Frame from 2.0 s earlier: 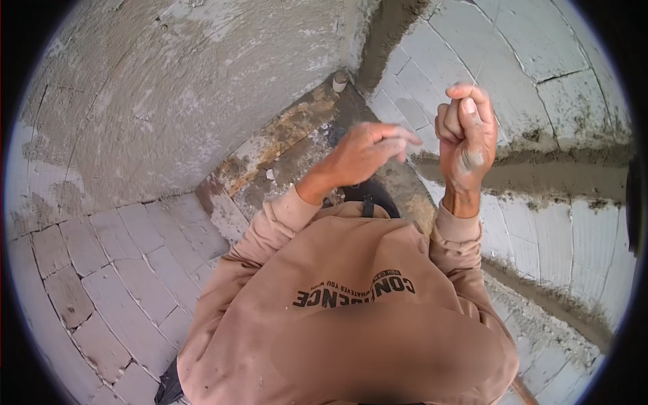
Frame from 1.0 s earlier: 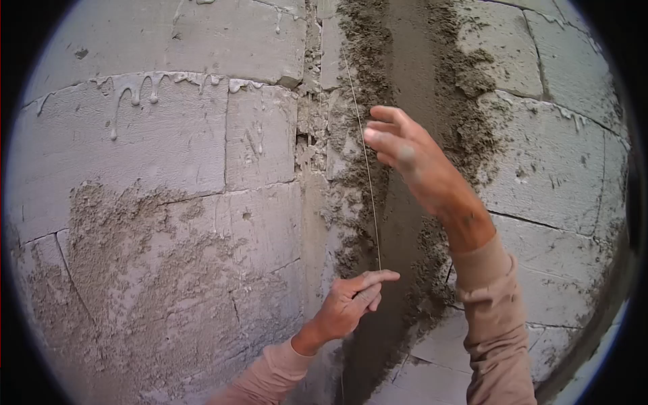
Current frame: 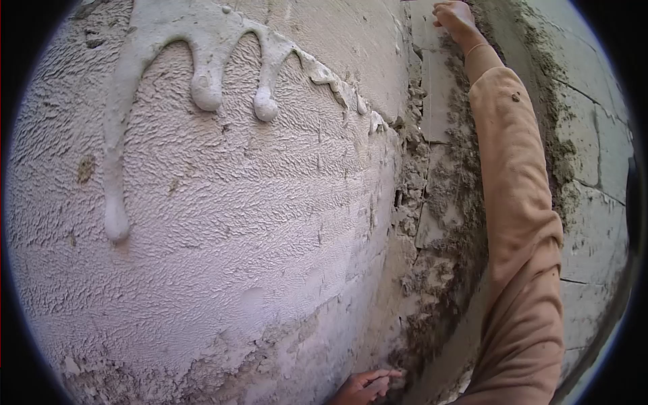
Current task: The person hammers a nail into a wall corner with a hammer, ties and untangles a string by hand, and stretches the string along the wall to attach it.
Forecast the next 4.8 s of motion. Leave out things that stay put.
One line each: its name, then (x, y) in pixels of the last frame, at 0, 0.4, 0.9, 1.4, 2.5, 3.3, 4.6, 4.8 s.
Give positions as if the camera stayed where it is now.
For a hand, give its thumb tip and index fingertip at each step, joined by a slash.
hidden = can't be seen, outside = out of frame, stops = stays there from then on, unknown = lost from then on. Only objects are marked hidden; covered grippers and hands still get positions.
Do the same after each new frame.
thin pale string: (466, 236) (446, 216) (439, 366) hidden hidden hidden hidden hidden
left hand: (389, 379)/(398, 374) (393, 390)/(401, 389) outside/(428, 389) unknown
right hand: (437, 2)/(429, 9) (449, 11)/(453, 10) (567, 298)/(564, 256) unknown

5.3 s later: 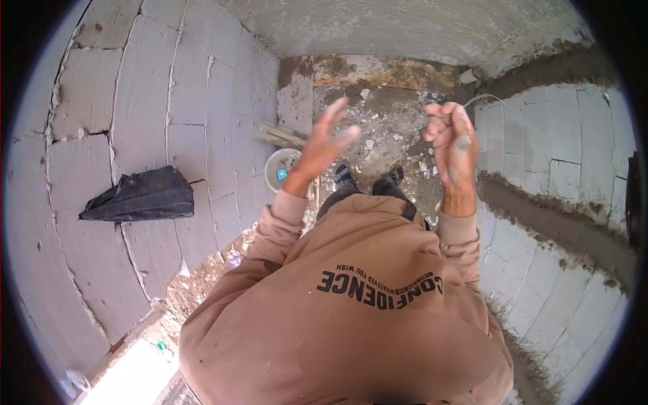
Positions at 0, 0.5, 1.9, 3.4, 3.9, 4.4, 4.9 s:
thin pale string: (486, 97) (389, 122) (418, 127) (416, 128) (409, 129) (418, 131) (418, 130)
left hand: (351, 132)/(340, 110) (279, 129)/(283, 130) (410, 118)/(418, 128) (411, 128)/(413, 125) (405, 129)/(405, 123) (417, 132)/(414, 126) (413, 129)/(412, 122)
right hand: (466, 110)/(451, 113) (514, 139)/(506, 137) (422, 132)/(424, 132) (418, 139)/(419, 137) (415, 135)/(416, 129) (422, 132)/(425, 128) (423, 130)/(416, 131)

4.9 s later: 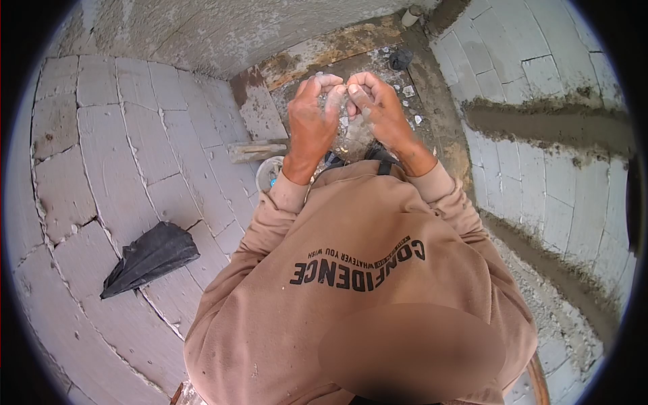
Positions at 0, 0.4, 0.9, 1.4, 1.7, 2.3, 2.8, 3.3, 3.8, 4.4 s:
thin pale string: (346, 88) (336, 90) (326, 96) (312, 108) (294, 118) (276, 97) outside outside (380, 8) (376, 9)
left hand: (340, 90)/(337, 84) (330, 94)/(327, 87) (320, 101)/(319, 94) (305, 112)/(303, 105) (284, 117)/(284, 113) (261, 85)/(264, 80) outside outside (371, 5)/(372, 8) (362, 10)/(360, 13)
right hand: (352, 86)/(347, 90) (341, 86)/(335, 91) (330, 94)/(325, 101) (316, 108)/(313, 109) (303, 119)/(299, 113) (290, 98)/(289, 90) outside outside (401, 6)/(401, 5) (395, 5)/(395, 5)

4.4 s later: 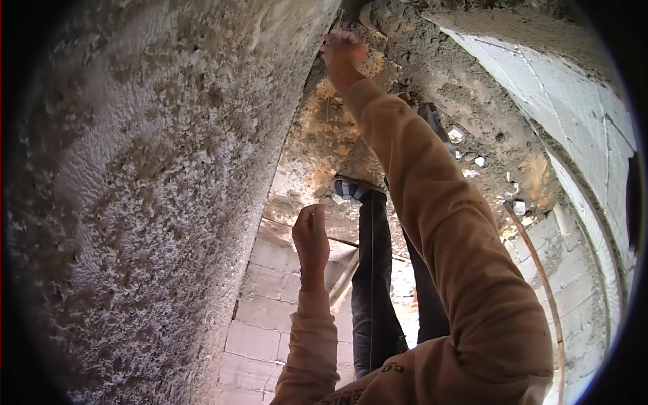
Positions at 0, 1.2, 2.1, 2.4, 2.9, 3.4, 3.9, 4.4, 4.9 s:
thin pale string: (326, 137) (298, 130) hidden hidden (258, 321) (260, 257) (264, 237) stops
left hand: (319, 209)/(321, 206) (284, 223)/(286, 223) (301, 359)/(302, 355) (282, 352)/(282, 349) (257, 326)/(257, 324) (257, 266)/(257, 264) (255, 258)/(256, 256) stops
right hand: (332, 33)/(332, 33) (341, 11)/(334, 11) (321, 331)/(317, 313) (343, 328)/(343, 317) (325, 334)/(328, 328) (351, 280)/(353, 274) (333, 290)/(334, 283) (329, 289)/(331, 281) (268, 252)/(260, 251)

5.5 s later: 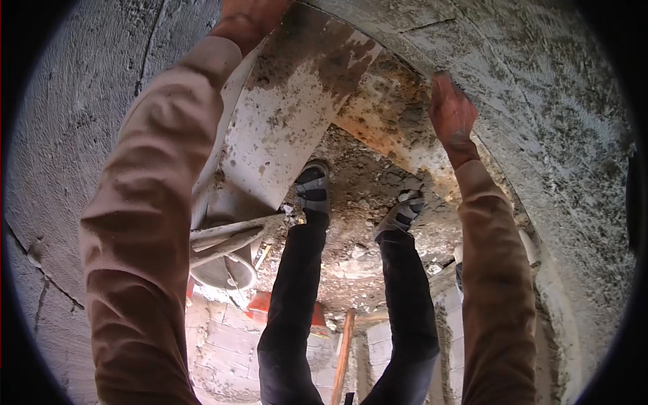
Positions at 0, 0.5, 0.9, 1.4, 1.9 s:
thin pale string: (370, 43) (303, 2) (343, 252) outside hidden
left hand: outside outside (206, 249)/(205, 244) outside unknown
right hand: (435, 87)/(436, 82) (330, 40)/(328, 27) (461, 256)/(459, 249) outside/(427, 403) unknown

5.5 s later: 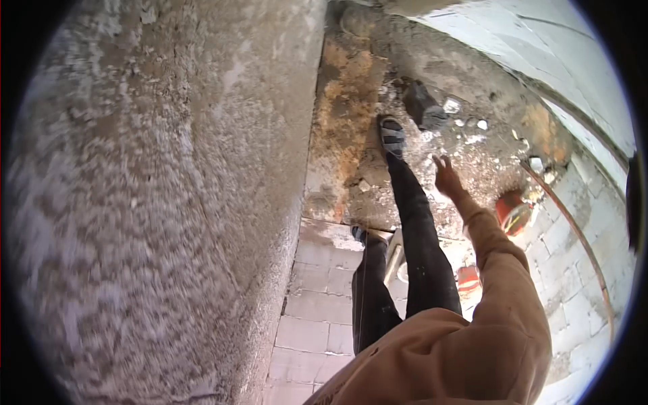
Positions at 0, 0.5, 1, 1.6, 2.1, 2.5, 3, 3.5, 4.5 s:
thin pale string: hidden hidden (382, 383) outside outside outside outside outside outside
right hand: (445, 186)/(439, 168) (504, 220)/(509, 207) (512, 330)/(520, 324) outside outside outside outside outside outside

